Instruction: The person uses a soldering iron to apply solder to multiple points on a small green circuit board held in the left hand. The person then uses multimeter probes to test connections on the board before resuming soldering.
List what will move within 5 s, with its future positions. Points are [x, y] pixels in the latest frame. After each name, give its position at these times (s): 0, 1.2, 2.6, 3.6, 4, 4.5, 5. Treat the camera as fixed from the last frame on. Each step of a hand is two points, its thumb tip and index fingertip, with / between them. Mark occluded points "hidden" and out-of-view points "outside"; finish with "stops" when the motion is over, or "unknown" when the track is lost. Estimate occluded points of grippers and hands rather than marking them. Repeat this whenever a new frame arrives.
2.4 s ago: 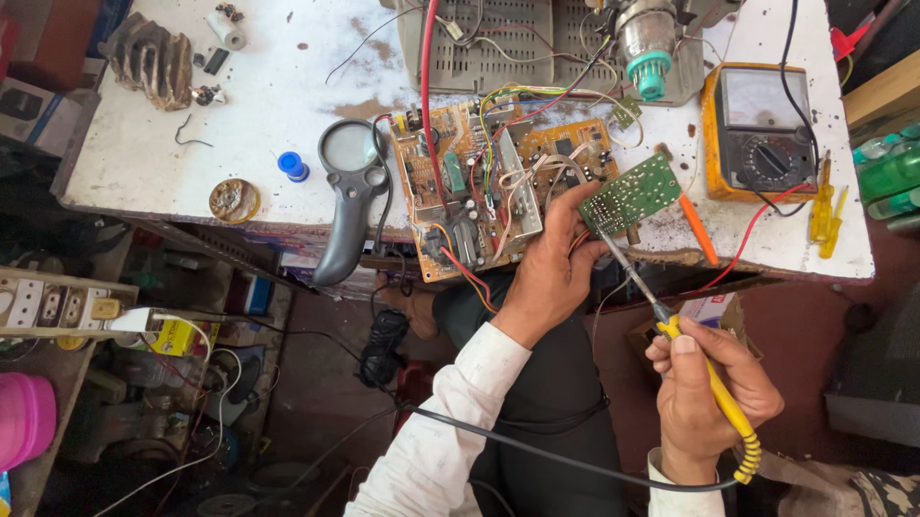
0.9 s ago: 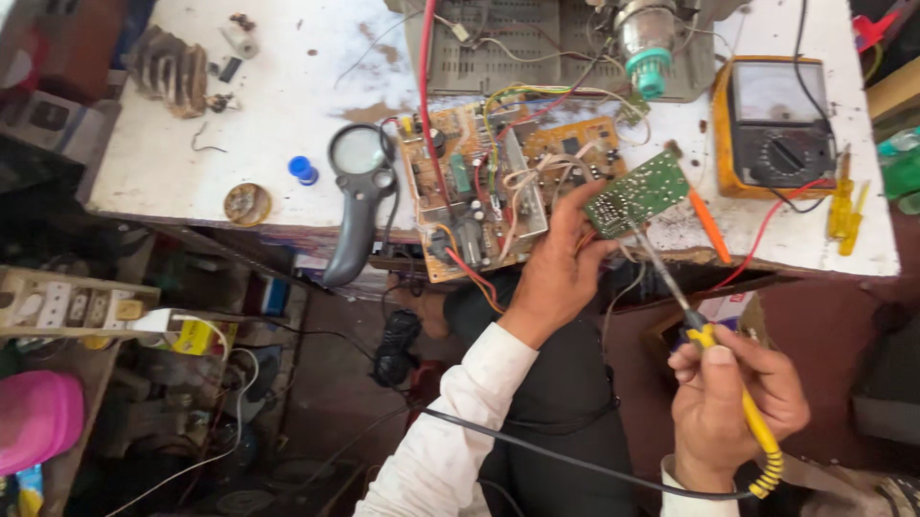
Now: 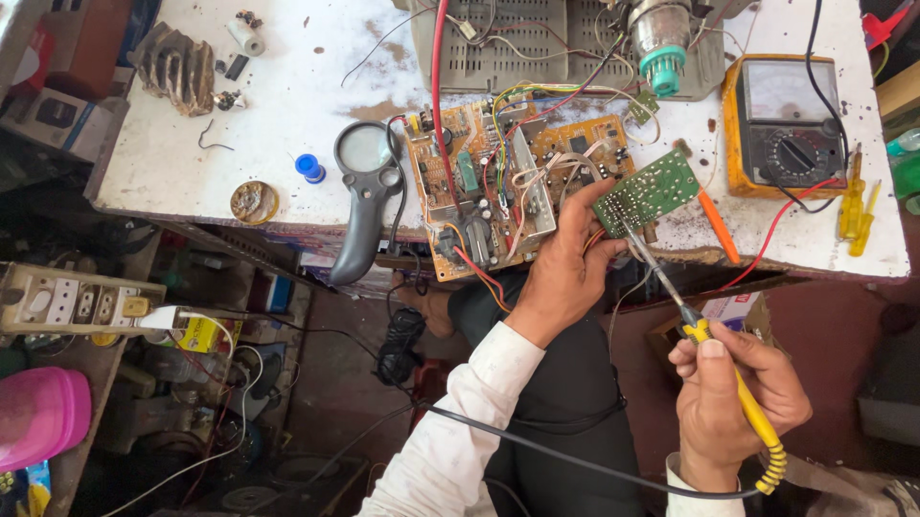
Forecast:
yellow soldering iron: [700, 333] [704, 334] [702, 334] [716, 342] [718, 344] [728, 349] [714, 348]
right hand: [716, 342]/[713, 339] [720, 344]/[717, 341] [717, 345]/[713, 339] [731, 356]/[727, 349] [735, 353]/[731, 353] [755, 357]/[748, 357] [739, 355]/[735, 350]

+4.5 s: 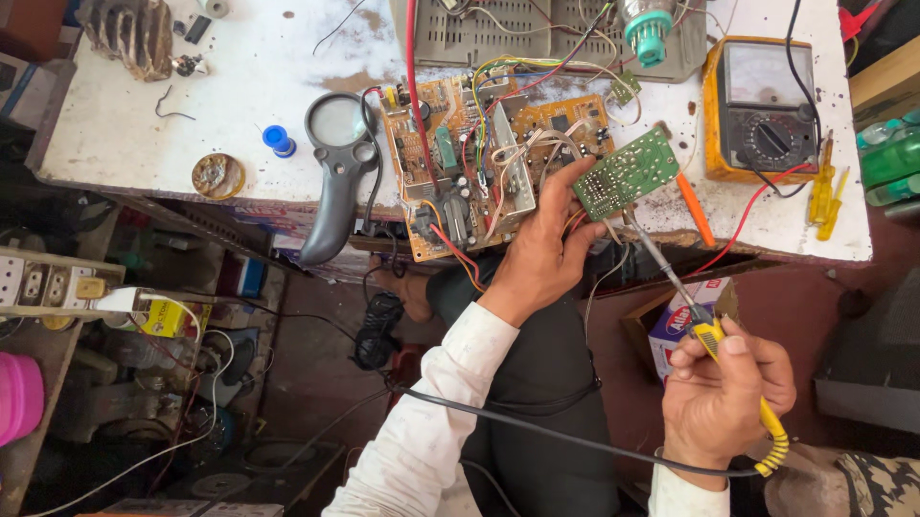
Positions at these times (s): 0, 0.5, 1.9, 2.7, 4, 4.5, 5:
yellow soldering iron: [709, 335] [695, 333] [691, 329] stops
right hand: [734, 343]/[727, 342] [719, 340]/[715, 336] [717, 333]/[711, 330] [714, 333]/[710, 329] stops

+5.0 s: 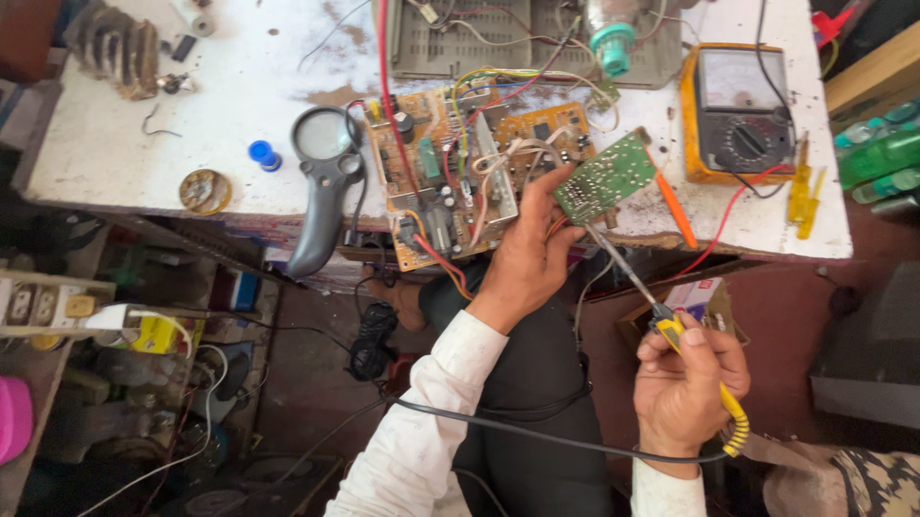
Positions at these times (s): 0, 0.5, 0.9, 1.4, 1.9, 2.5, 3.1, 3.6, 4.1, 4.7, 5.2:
yellow soldering iron: [671, 330] [735, 340] [744, 348] [789, 344] [779, 332] [783, 332] [683, 331] stops
right hand: [695, 333]/[689, 327] [762, 350]/[758, 346] [762, 357]/[762, 351] [810, 347]/[810, 343] [801, 334]/[800, 328] [806, 336]/[800, 338] [709, 335]/[706, 337] [701, 326]/[694, 322] stops

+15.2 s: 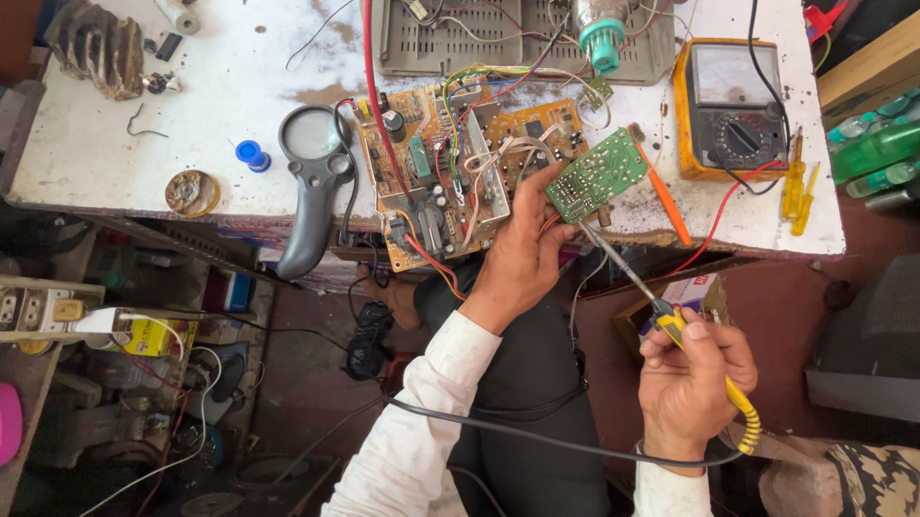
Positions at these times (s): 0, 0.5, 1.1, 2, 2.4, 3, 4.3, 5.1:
yellow soldering iron: [673, 326] [673, 326] [676, 325] [695, 331] [761, 330] [859, 264] [831, 277] hidden
small green circuit board: [597, 175] [596, 176] [597, 176] [597, 176] [593, 175] [592, 177] [623, 180] hidden
small yellow screwdriver: [806, 204] [806, 204] [806, 204] [806, 204] [806, 204] [806, 204] [762, 252] hidden
left hand: [563, 227]/[560, 167] [562, 228]/[560, 166] [563, 229]/[558, 168] [566, 228]/[558, 173] [577, 230]/[555, 181] [573, 234]/[556, 171] [574, 269]/[561, 204] [230, 235]/[143, 217]
right hand: [697, 329]/[690, 324] [699, 328]/[691, 324] [702, 330]/[695, 325] [719, 337]/[710, 334] [840, 376]/[781, 326] [832, 239]/[848, 238] [763, 290]/[808, 283] [579, 320]/[614, 310]

